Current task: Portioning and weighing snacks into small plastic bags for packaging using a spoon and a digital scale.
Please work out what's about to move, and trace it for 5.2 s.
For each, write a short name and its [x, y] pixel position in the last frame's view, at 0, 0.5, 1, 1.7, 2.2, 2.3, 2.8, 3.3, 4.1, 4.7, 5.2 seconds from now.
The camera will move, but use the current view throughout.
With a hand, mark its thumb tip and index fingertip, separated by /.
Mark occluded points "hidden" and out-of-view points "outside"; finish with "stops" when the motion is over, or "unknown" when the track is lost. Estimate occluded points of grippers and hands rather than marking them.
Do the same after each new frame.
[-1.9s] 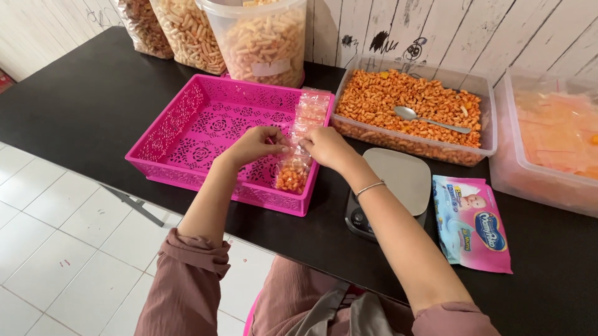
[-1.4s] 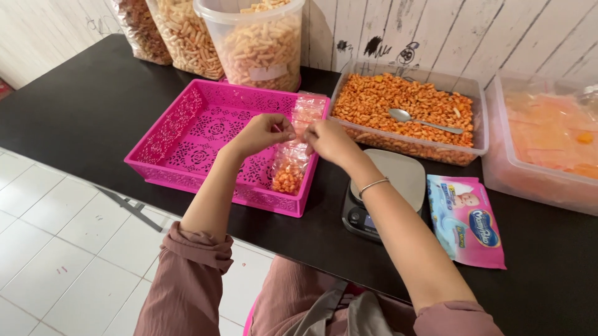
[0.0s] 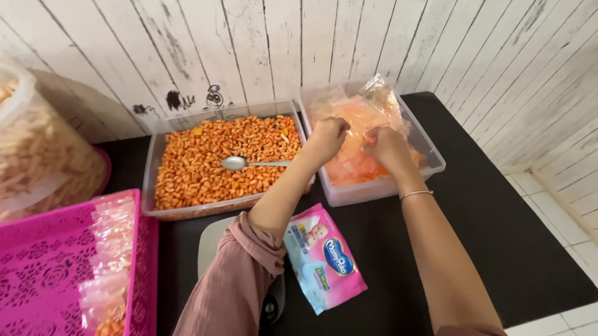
metal spoon: [254, 164] [254, 164] [254, 164] [254, 164] [254, 164] [254, 164] [254, 164] [254, 164] [254, 164] [254, 164] [252, 150]
small clear zip bag: hidden [350, 138] [361, 135] [340, 122] [251, 136] [241, 142] [227, 150] [229, 150] [230, 155] [223, 151] [221, 148]
left hand: [346, 131]/[348, 128] [338, 140]/[341, 124] [366, 150]/[352, 134] [341, 118]/[338, 113] [258, 132]/[250, 132] [244, 139]/[238, 139] [225, 145]/[219, 150] [226, 152]/[227, 136] [242, 163]/[229, 139] [236, 153]/[219, 136] [232, 151]/[212, 132]
right hand: [362, 148]/[366, 137] [356, 147]/[356, 142] [362, 121]/[369, 117] [341, 120]/[348, 105] [248, 151]/[249, 125] [236, 153]/[237, 130] [234, 146]/[235, 143] [236, 145]/[227, 142] [235, 149]/[228, 144] [268, 149]/[270, 148] [261, 145]/[263, 137]

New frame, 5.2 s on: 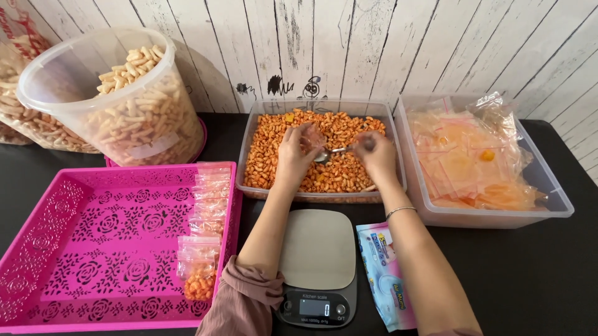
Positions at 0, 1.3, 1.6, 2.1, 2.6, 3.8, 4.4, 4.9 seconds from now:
metal spoon: [341, 150] [363, 125] [357, 127] [338, 124] [325, 128] [325, 131] [357, 119] [340, 148]
left hand: [323, 147]/[309, 125] [324, 151]/[306, 126] [329, 157]/[312, 132] [327, 152]/[310, 126] [321, 145]/[309, 127] [322, 142]/[311, 138] [319, 142]/[298, 137] [321, 141]/[292, 125]
right hand: [352, 147]/[355, 138] [400, 112]/[392, 112] [386, 112]/[379, 113] [350, 110]/[343, 110] [330, 118]/[325, 119] [331, 121]/[326, 125] [391, 113]/[380, 111] [367, 126]/[358, 131]

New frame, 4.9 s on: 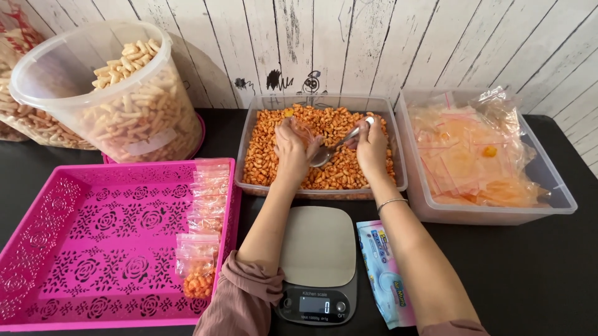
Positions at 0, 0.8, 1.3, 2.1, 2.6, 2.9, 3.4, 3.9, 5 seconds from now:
metal spoon: [340, 144] [343, 147] [364, 115] [326, 118] [350, 141] [342, 154] [335, 156] stops
small clear zip bag: [301, 137] [301, 139] [302, 139] [309, 139] [303, 133] [303, 133] [322, 136] [331, 130] [331, 141]
left hand: [321, 136]/[291, 120] [313, 134]/[298, 138] [318, 140]/[300, 141] [320, 135]/[304, 121] [314, 134]/[300, 130] [315, 134]/[299, 129] [338, 151]/[313, 127] [334, 153]/[319, 131] [320, 135]/[319, 139]
right hand: [367, 121]/[359, 126] [371, 130]/[365, 132] [406, 105]/[398, 105] [343, 112]/[336, 112] [381, 128]/[380, 126] [355, 140]/[363, 137] [333, 124]/[330, 124] [329, 135]/[340, 121] [332, 129]/[336, 127]

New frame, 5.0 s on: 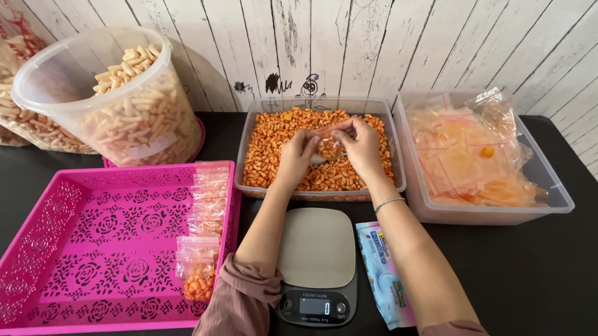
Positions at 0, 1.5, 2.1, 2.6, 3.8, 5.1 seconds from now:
small clear zip bag: [329, 143] [323, 136] [319, 149] [316, 180] [313, 213] [313, 216]
left hand: [318, 137]/[317, 141] [326, 149]/[317, 138] [316, 156]/[311, 154] [312, 183]/[304, 176] [296, 191]/[290, 187] [298, 195]/[291, 189]
right hand: [329, 131]/[334, 128] [330, 140]/[331, 136] [332, 149]/[331, 147] [324, 175]/[324, 170] [335, 196]/[339, 185] [323, 206]/[325, 198]

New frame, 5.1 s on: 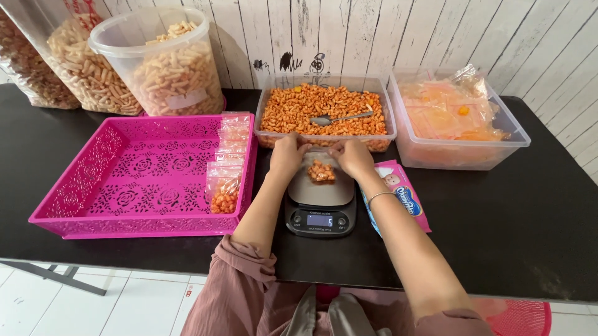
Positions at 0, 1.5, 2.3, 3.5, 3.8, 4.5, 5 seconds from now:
small clear zip bag: [320, 165] [328, 142] [257, 143] [219, 193] stops
left hand: [308, 147]/[302, 144] [319, 130]/[322, 126] [241, 124]/[245, 121] [214, 191]/[211, 189] [218, 187]/[214, 185] [220, 186]/[216, 184] [219, 179]/[217, 175]
right hand: [329, 153]/[331, 150] [342, 134]/[343, 129] [271, 126]/[270, 121] [226, 180]/[227, 176] [227, 187]/[227, 180] [234, 178]/[236, 176] [208, 176]/[230, 175]

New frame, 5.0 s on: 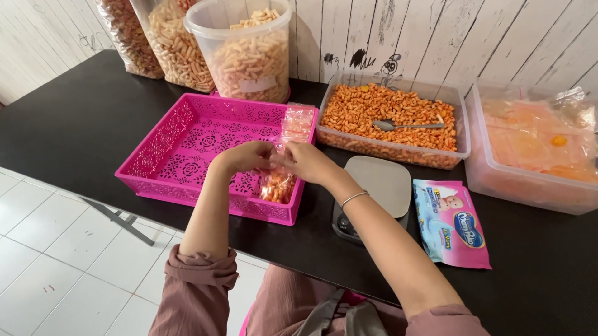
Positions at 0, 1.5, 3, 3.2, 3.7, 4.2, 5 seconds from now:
left hand: [276, 166]/[275, 161] [279, 179]/[274, 165] [443, 108]/[441, 107] [483, 114]/[477, 113] [511, 125]/[508, 125] [501, 132]/[501, 132] [484, 147]/[489, 140]
right hand: [271, 162]/[289, 164] [280, 176]/[283, 158] [451, 106]/[450, 99] [488, 112]/[490, 105] [518, 128]/[522, 124] [500, 155]/[504, 139] [518, 153]/[520, 152]

